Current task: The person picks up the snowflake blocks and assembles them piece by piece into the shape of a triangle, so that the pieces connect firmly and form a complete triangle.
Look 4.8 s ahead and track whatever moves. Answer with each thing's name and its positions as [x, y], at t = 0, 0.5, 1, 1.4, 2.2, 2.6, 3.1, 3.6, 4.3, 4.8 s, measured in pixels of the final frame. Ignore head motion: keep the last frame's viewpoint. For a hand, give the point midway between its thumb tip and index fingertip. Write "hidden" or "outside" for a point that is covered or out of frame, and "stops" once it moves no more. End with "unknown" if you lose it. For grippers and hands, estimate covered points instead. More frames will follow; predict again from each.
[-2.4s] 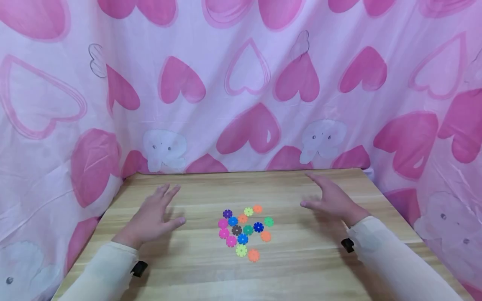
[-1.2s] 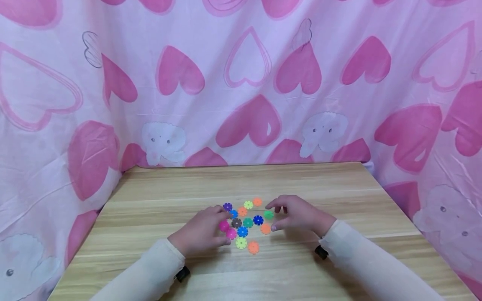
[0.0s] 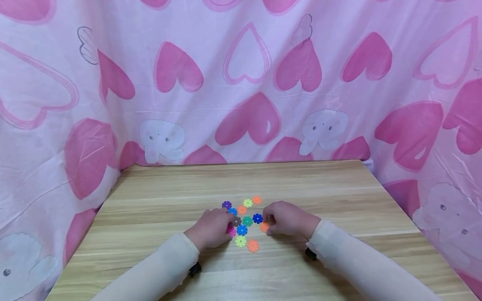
pink snowflake block: [232, 232] [232, 232] [231, 230] [231, 217] [231, 212] [236, 215] [237, 216] [238, 219] [239, 221] [239, 216]
orange snowflake block: [265, 227] [266, 227] [265, 223] [264, 214] [257, 209] [252, 214] [253, 215] [252, 218] [251, 221] [250, 216]
left hand: [233, 234] [234, 236] [235, 233] [232, 220] [231, 215] [235, 216] [235, 217] [239, 221] [240, 227] [242, 219]
right hand: [266, 232] [267, 232] [263, 226] [262, 217] [256, 211] [252, 216] [251, 216] [250, 220] [248, 223] [247, 219]

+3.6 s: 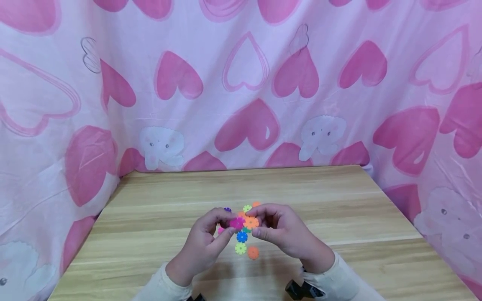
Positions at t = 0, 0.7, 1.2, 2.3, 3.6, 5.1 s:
pink snowflake block: [237, 223] [238, 225] [238, 221] [231, 212] [229, 211] [231, 215]
orange snowflake block: [251, 222] [250, 225] [249, 221] [240, 211] [239, 209] [241, 213]
orange snowflake block: [253, 253] [253, 253] [253, 253] [252, 251] [255, 208] [252, 213]
left hand: [238, 226] [239, 232] [241, 224] [232, 214] [231, 212] [232, 219]
right hand: [249, 225] [247, 227] [247, 224] [252, 255] [255, 208] [252, 214]

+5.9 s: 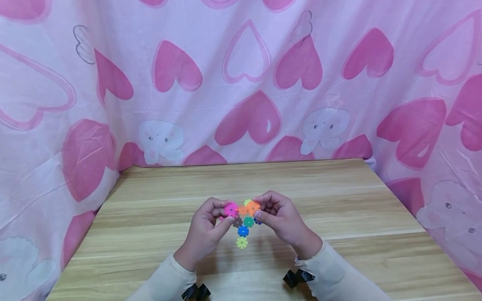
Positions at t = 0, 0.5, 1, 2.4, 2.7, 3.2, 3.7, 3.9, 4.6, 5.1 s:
pink snowflake block: [231, 210] [232, 211] [232, 212] [221, 221] stops
orange snowflake block: [242, 209] [243, 210] [242, 211] [231, 218] stops
orange snowflake block: [253, 208] [253, 210] [253, 210] [241, 214] [241, 215] [241, 215] [240, 215] [240, 214] [240, 214] [241, 218]
light green snowflake block: [270, 214] [270, 214] [270, 214] [270, 214] [270, 214] [272, 218] [275, 220] [263, 207] [252, 211] [251, 215]
left hand: [233, 213] [233, 214] [234, 216] [241, 217] [242, 217] [242, 219] [241, 217] [240, 216] [241, 217] [243, 221]
right hand: [253, 209] [254, 210] [254, 212] [258, 199] [267, 207] [272, 222] [275, 225] [266, 212] [255, 213] [253, 218]

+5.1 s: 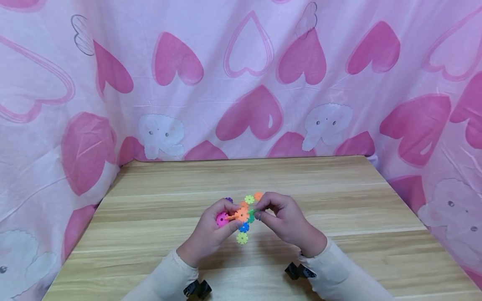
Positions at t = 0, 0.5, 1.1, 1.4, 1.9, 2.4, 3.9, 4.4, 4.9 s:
dark blue snowflake block: [260, 215] [260, 215] [260, 215] [260, 215] [268, 226] [261, 211] stops
right hand: [255, 215] [254, 211] [260, 216] [259, 221] [269, 230] [260, 213] [260, 205] stops

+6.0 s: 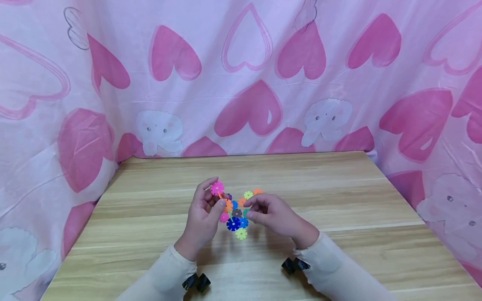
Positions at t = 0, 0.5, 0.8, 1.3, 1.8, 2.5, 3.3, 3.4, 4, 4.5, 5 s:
pink snowflake block: [217, 188] [222, 189] [224, 191] [225, 192] [226, 192] [237, 199] [238, 200] [238, 200] [236, 197] [227, 191] [228, 192]
orange snowflake block: [222, 196] [224, 199] [226, 200] [227, 201] [229, 202] [236, 208] [236, 208] [236, 208] [236, 206] [228, 200] [229, 201]
orange snowflake block: [227, 206] [229, 209] [230, 211] [231, 212] [234, 213] [239, 218] [236, 217] [236, 217] [237, 216] [232, 211] [233, 213]
light green snowflake block: [231, 215] [228, 219] [229, 221] [230, 222] [232, 223] [236, 228] [234, 227] [234, 227] [233, 226] [230, 221] [230, 222]
dark blue snowflake block: [233, 223] [229, 228] [230, 230] [231, 231] [233, 232] [236, 237] [233, 234] stops
yellow snowflake block: [241, 233] [241, 233] [243, 235] [255, 237] [254, 208] [251, 200] [250, 201] [250, 201] [248, 196] [238, 190] [240, 192]
left hand: [221, 189] [226, 191] [227, 192] [228, 192] [231, 194] [239, 202] [239, 203] [239, 203] [237, 200] [230, 194] [231, 195]
right hand: [245, 214] [241, 233] [243, 242] [255, 242] [251, 210] [249, 201] [246, 203] [246, 204] [246, 197] [247, 210] [248, 221]

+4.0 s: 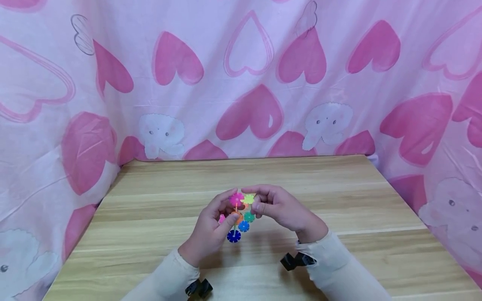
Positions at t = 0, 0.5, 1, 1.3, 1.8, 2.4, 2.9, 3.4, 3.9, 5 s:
pink snowflake block: [237, 199] [228, 193] [229, 194] [230, 195] [229, 194] [228, 193] [228, 193] [230, 195] [230, 196] [221, 209]
orange snowflake block: [236, 208] [229, 203] [230, 204] [230, 204] [230, 204] [228, 203] [229, 203] [231, 204] [231, 206] [222, 217]
light green snowflake block: [234, 228] [231, 224] [231, 225] [231, 225] [231, 224] [230, 223] [230, 224] [232, 225] [233, 226] [226, 239]
dark blue snowflake block: [233, 236] [232, 232] [232, 234] [232, 234] [231, 234] [230, 232] [231, 232] [231, 235] [234, 236] [228, 247]
yellow snowflake block: [249, 198] [239, 193] [241, 194] [242, 194] [241, 194] [239, 193] [239, 193] [241, 195] [241, 197] [231, 207]
dark green snowflake block: [249, 217] [249, 217] [250, 217] [256, 223] [259, 228] [249, 194] [252, 192] [251, 195] [252, 195] [241, 205]
left hand: [238, 202] [231, 196] [232, 198] [233, 198] [232, 198] [231, 196] [231, 197] [233, 198] [233, 200] [231, 208]
right hand: [247, 199] [248, 213] [249, 224] [256, 228] [261, 233] [251, 195] [252, 191] [252, 194] [251, 195] [242, 206]

